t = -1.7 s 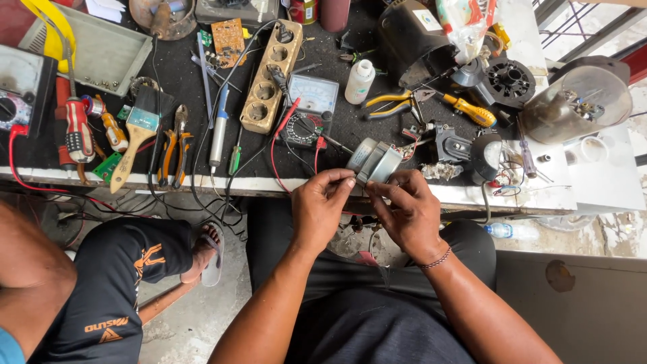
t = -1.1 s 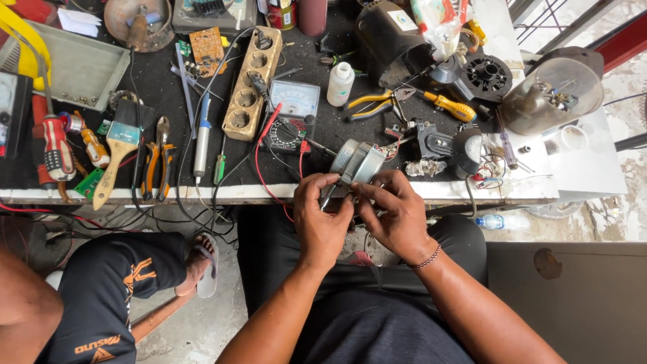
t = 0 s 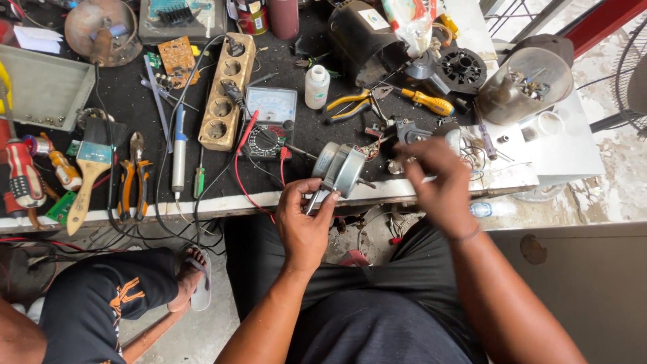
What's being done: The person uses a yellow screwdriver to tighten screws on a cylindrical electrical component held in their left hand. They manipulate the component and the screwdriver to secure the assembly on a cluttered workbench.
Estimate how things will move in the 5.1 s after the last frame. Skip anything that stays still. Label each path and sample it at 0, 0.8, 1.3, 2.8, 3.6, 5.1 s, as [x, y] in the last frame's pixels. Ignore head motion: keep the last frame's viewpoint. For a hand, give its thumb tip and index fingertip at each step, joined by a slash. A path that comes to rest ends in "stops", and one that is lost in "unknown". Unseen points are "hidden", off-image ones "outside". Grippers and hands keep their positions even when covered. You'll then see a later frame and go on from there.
right hand: [404, 158]/[398, 150] [413, 101]/[416, 91] [375, 182]/[375, 166] [340, 189]/[342, 182] [448, 101]/[450, 95] [451, 119]/[461, 114]

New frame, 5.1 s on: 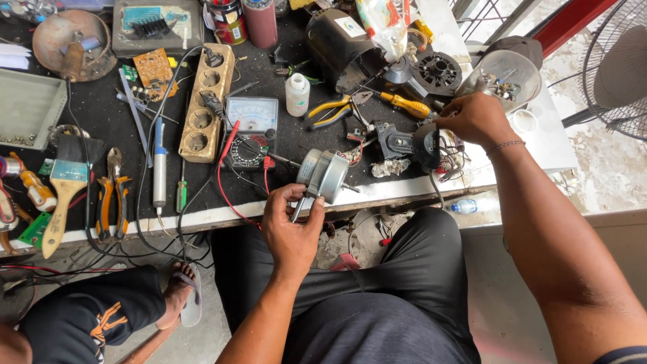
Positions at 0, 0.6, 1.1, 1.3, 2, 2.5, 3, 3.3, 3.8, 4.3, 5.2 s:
slim screwdriver with clear yellowish handle: hidden [477, 98] [371, 204] [369, 203] [365, 208] [357, 216] stops
right hand: [431, 121]/[440, 116] [496, 81]/[515, 78] [397, 211]/[399, 196] [394, 211]/[395, 199] [380, 222]/[386, 202] [378, 228]/[377, 221] [383, 216]/[375, 221] [381, 217]/[377, 217] [380, 219]/[376, 227] [373, 222]/[377, 220] [381, 216]/[378, 221]

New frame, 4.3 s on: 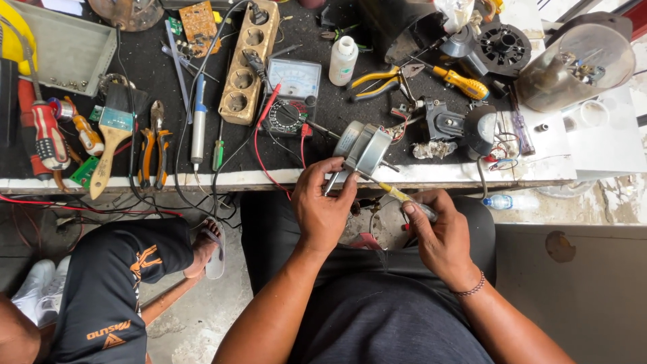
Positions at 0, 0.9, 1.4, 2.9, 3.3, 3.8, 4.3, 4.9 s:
slim screwdriver with clear yellowish handle: [396, 193] [396, 192] [398, 194] [386, 191] [387, 189] stops
right hand: [410, 205]/[414, 204] [420, 200]/[414, 205] [412, 209]/[421, 196] [392, 204]/[393, 184] [398, 197]/[387, 202] [394, 196]/[389, 178] [392, 187]/[382, 181] [389, 189]/[381, 196]

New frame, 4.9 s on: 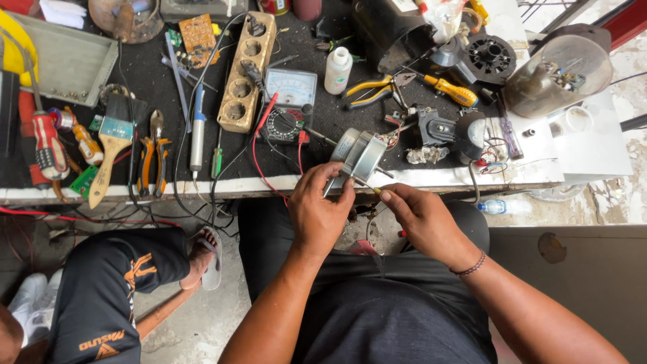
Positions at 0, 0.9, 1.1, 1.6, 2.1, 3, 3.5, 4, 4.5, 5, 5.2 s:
silver cylindrical electric motor: [359, 156] [360, 156] [360, 152] [361, 152] [361, 153] [366, 153] [366, 153] [368, 153] [370, 153] [374, 151] [369, 154]
slim screwdriver with clear yellowish handle: [377, 191] [445, 79] [445, 79] [448, 77] [457, 68] [471, 207] [492, 213] [512, 217] [504, 219] [491, 222] [490, 225]
screwdriver with thick yellow handle: [450, 90] [450, 90] [450, 90] [442, 78] [440, 74] [457, 204] [458, 212] [452, 212] [446, 218] [441, 230] [440, 230]
left hand: [350, 180]/[342, 163] [358, 179]/[343, 162] [357, 178]/[343, 162] [358, 178]/[345, 162] [359, 178]/[344, 162] [400, 146]/[418, 147] [340, 138]/[358, 122] [377, 185]/[401, 174] [388, 195]/[406, 191] [405, 199]/[409, 188] [379, 169]/[332, 97]
right hand: [382, 193]/[375, 201] [448, 95]/[448, 84] [444, 92]/[446, 76] [441, 93]/[449, 81] [431, 91]/[436, 79] [438, 198]/[407, 200] [457, 214]/[438, 204] [456, 225]/[448, 206] [449, 230]/[442, 210] [454, 232]/[436, 223] [456, 235]/[437, 222]

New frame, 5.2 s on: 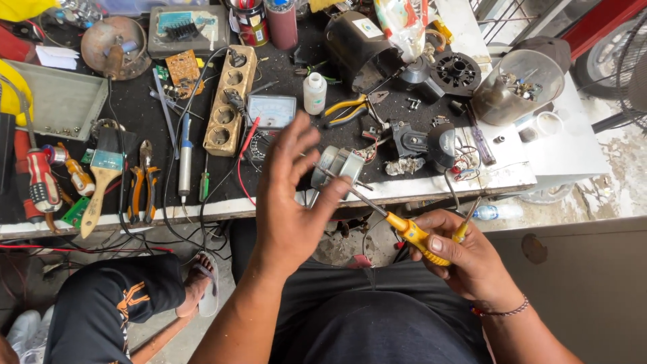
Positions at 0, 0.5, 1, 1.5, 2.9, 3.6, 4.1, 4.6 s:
slim screwdriver with clear yellowish handle: [462, 229] [466, 251] [459, 242] [453, 234] [428, 90] [420, 90] [418, 90] [434, 84]
screwdriver with thick yellow handle: [414, 236] [411, 231] [400, 234] [395, 236] [396, 108] stops
left hand: [346, 181]/[299, 119] [324, 176]/[340, 175] [334, 184]/[354, 176] [328, 192]/[350, 200] [347, 197]/[340, 170] [352, 195]/[333, 155] stops
right hand: [431, 240]/[415, 229] [413, 247]/[415, 226] [410, 247]/[407, 232] [406, 241]/[401, 229] [420, 101]/[423, 99] [414, 102]/[419, 96] [412, 100]/[417, 95] [411, 100]/[405, 97]

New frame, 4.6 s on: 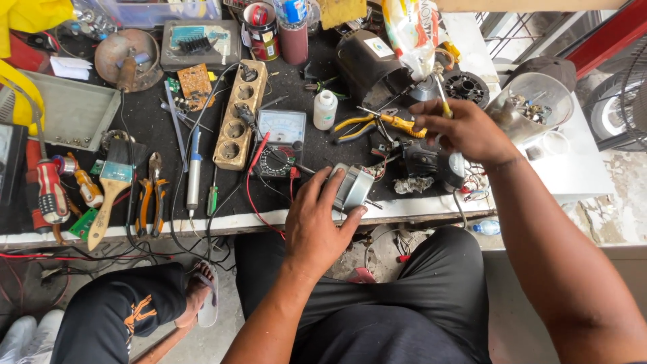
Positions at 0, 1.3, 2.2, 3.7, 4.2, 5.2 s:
slim screwdriver with clear yellowish handle: [445, 105] [459, 169] [425, 114] hidden hidden [452, 148]
screwdriver with thick yellow handle: [403, 124] [403, 124] [403, 124] [403, 124] [399, 121] [405, 174]
left hand: [364, 211]/[343, 171] [367, 184]/[366, 176] [380, 174]/[372, 170] [381, 175]/[373, 171] [380, 175]/[373, 170] [376, 181]/[374, 173]
right hand: [422, 120]/[415, 116] [441, 185]/[450, 172] [427, 124]/[423, 110] [427, 127]/[419, 115] [403, 130]/[403, 116] [385, 171]/[378, 173]

